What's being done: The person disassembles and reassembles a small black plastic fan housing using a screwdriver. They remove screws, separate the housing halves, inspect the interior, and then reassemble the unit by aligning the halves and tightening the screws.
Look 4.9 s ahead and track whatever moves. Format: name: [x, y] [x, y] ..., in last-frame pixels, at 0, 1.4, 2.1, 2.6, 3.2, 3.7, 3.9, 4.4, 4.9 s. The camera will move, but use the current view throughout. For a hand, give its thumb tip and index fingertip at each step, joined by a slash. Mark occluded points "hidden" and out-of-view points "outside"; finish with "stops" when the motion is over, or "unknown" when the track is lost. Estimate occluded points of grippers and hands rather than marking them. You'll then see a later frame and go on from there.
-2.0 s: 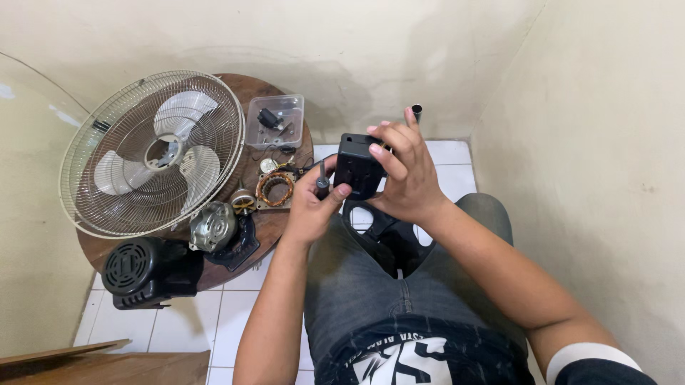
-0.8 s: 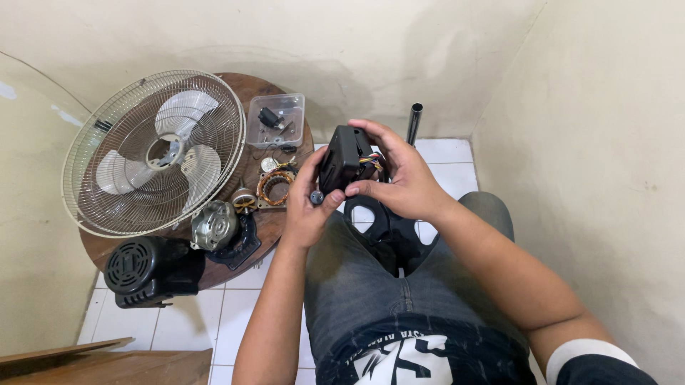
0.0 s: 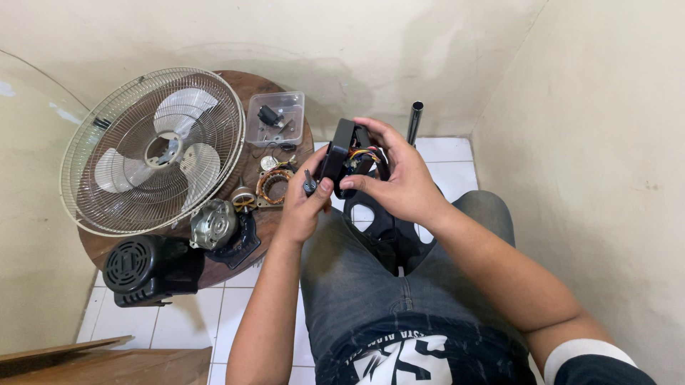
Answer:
black plastic fan switch housing with wires: [345, 156] [343, 157] [348, 160] [345, 163] [340, 162] [336, 159] [337, 160] [334, 163] [331, 163]
black-handled screwdriver: [309, 183] [311, 183] [326, 191] [325, 200] [319, 195] [318, 194] [321, 192] [314, 194] [309, 195]
left hand: [330, 180]/[331, 149] [339, 187]/[327, 144] [351, 196]/[333, 147] [358, 202]/[329, 147] [352, 197]/[324, 142] [345, 193]/[314, 138] [346, 192]/[314, 139] [343, 197]/[315, 146] [344, 200]/[315, 146]
right hand: [344, 186]/[354, 122] [343, 186]/[355, 119] [349, 194]/[360, 127] [354, 193]/[359, 126] [366, 185]/[378, 169] [361, 166]/[378, 162] [360, 168]/[378, 163] [359, 168]/[371, 162] [356, 170]/[352, 164]

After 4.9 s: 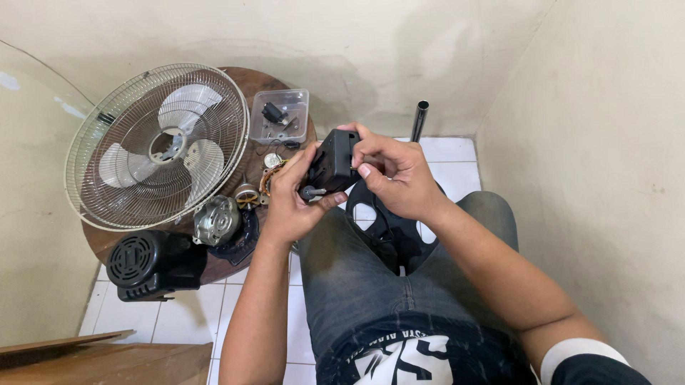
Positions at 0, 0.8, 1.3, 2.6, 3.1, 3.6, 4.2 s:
black plastic fan switch housing with wires: [335, 161] [341, 152] [344, 153] [326, 157] [334, 155] [358, 163] [353, 177]
black-handled screwdriver: [312, 192] [324, 186] [322, 190] [322, 186] [338, 186] [313, 192] [308, 200]
left hand: [347, 198]/[319, 144] [354, 192]/[323, 140] [345, 196]/[326, 142] [341, 186]/[311, 166] [344, 185]/[305, 153] [337, 171]/[319, 154] [346, 184]/[329, 153]
right hand: [360, 169]/[356, 163] [358, 176]/[367, 152] [362, 173]/[371, 151] [358, 173]/[365, 158] [354, 148]/[341, 156] [375, 164]/[363, 138] [371, 186]/[359, 152]

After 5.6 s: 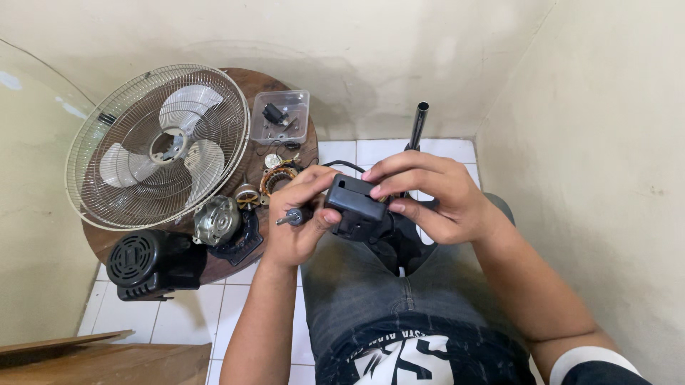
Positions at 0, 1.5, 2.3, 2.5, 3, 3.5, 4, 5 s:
black plastic fan switch housing with wires: [358, 207] [353, 215] [366, 192] [366, 189] [364, 187] [350, 156] [361, 152] [392, 122]
black-handled screwdriver: [292, 218] [285, 226] [303, 204] [297, 208] [292, 208] [297, 155] [312, 146] [353, 151]
left hand: [339, 218]/[339, 174] [332, 231]/[341, 182] [351, 199]/[345, 163] [354, 210]/[343, 165] [355, 208]/[339, 165] [339, 154]/[335, 132] [352, 144]/[347, 124] [347, 171]/[337, 155]
right hand: [388, 207]/[378, 193] [388, 223]/[388, 212] [378, 206]/[378, 160] [379, 212]/[379, 163] [377, 208]/[370, 164] [360, 158]/[356, 123] [366, 146]/[362, 123] [393, 133]/[404, 100]

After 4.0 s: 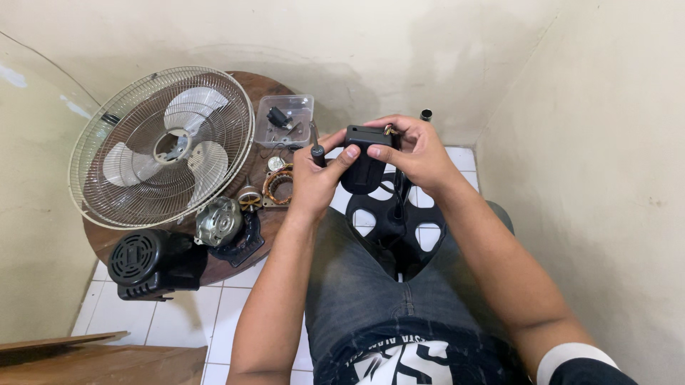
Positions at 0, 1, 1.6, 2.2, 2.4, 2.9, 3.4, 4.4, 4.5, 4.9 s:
black plastic fan switch housing with wires: [365, 157] [396, 129] [403, 134] [390, 142] [388, 144] [386, 148] [384, 145] [364, 163] [361, 163] [355, 166]
black-handled screwdriver: [317, 150] [358, 156] [360, 170] [358, 168] [358, 167] [356, 167] [345, 159] [329, 170] [327, 170] [316, 169]
left hand: [357, 149]/[352, 129] [352, 175]/[342, 159] [352, 189]/[346, 174] [351, 182]/[345, 170] [350, 180]/[344, 170] [351, 179]/[352, 154] [338, 173]/[347, 148] [354, 180]/[349, 158] [351, 180]/[347, 160] [338, 176]/[341, 162]
right hand: [370, 151]/[366, 129] [397, 139]/[408, 107] [399, 147]/[407, 121] [392, 150]/[394, 121] [393, 147]/[394, 121] [393, 146]/[395, 122] [395, 137]/[397, 117] [382, 169]/[372, 133] [380, 170]/[371, 134] [381, 188]/[367, 131]

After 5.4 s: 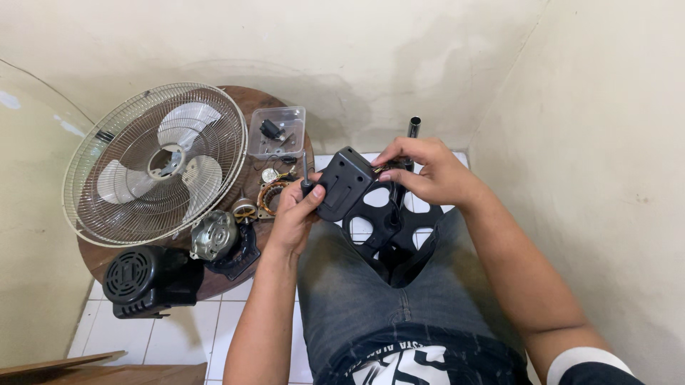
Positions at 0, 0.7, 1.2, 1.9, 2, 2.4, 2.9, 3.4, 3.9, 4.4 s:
black plastic fan switch housing with wires: [344, 184] [341, 190] [347, 187] [346, 187] [345, 186] [342, 183] [347, 181] [352, 168] [354, 169] [357, 173]
left hand: [319, 188]/[325, 180] [314, 191]/[337, 180] [324, 190]/[337, 182] [320, 188]/[338, 183] [319, 189]/[338, 182] [319, 187]/[332, 182] [334, 187]/[335, 180] [339, 181]/[335, 166] [343, 183]/[339, 168] [340, 184]/[339, 174]
right hand: [384, 176]/[376, 164] [383, 186]/[386, 181] [386, 176]/[384, 172] [380, 175]/[380, 173] [381, 176]/[380, 173] [379, 167]/[369, 152] [364, 169]/[357, 153] [374, 157]/[365, 143] [378, 161]/[369, 145] [393, 164]/[385, 140]

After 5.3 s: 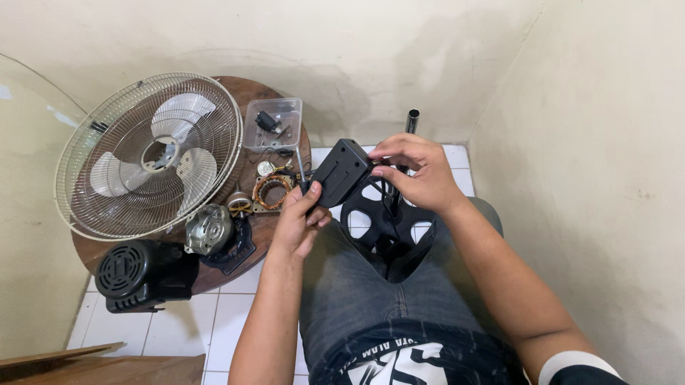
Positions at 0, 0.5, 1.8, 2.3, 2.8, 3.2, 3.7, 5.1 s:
black plastic fan switch housing with wires: [340, 173] [340, 176] [343, 183] [337, 175] [336, 177] [341, 184] [340, 188] [342, 176]
left hand: [314, 182]/[321, 191] [312, 185]/[320, 192] [319, 192]/[326, 178] [310, 180]/[313, 188] [308, 182]/[315, 191] [309, 186]/[322, 188] [312, 191]/[324, 180] [315, 183]/[324, 175]
right hand: [376, 172]/[373, 158] [378, 172]/[380, 170] [384, 177]/[381, 153] [377, 170]/[373, 164] [370, 187]/[373, 173] [377, 194]/[380, 186] [376, 186]/[378, 175] [375, 168]/[361, 155]

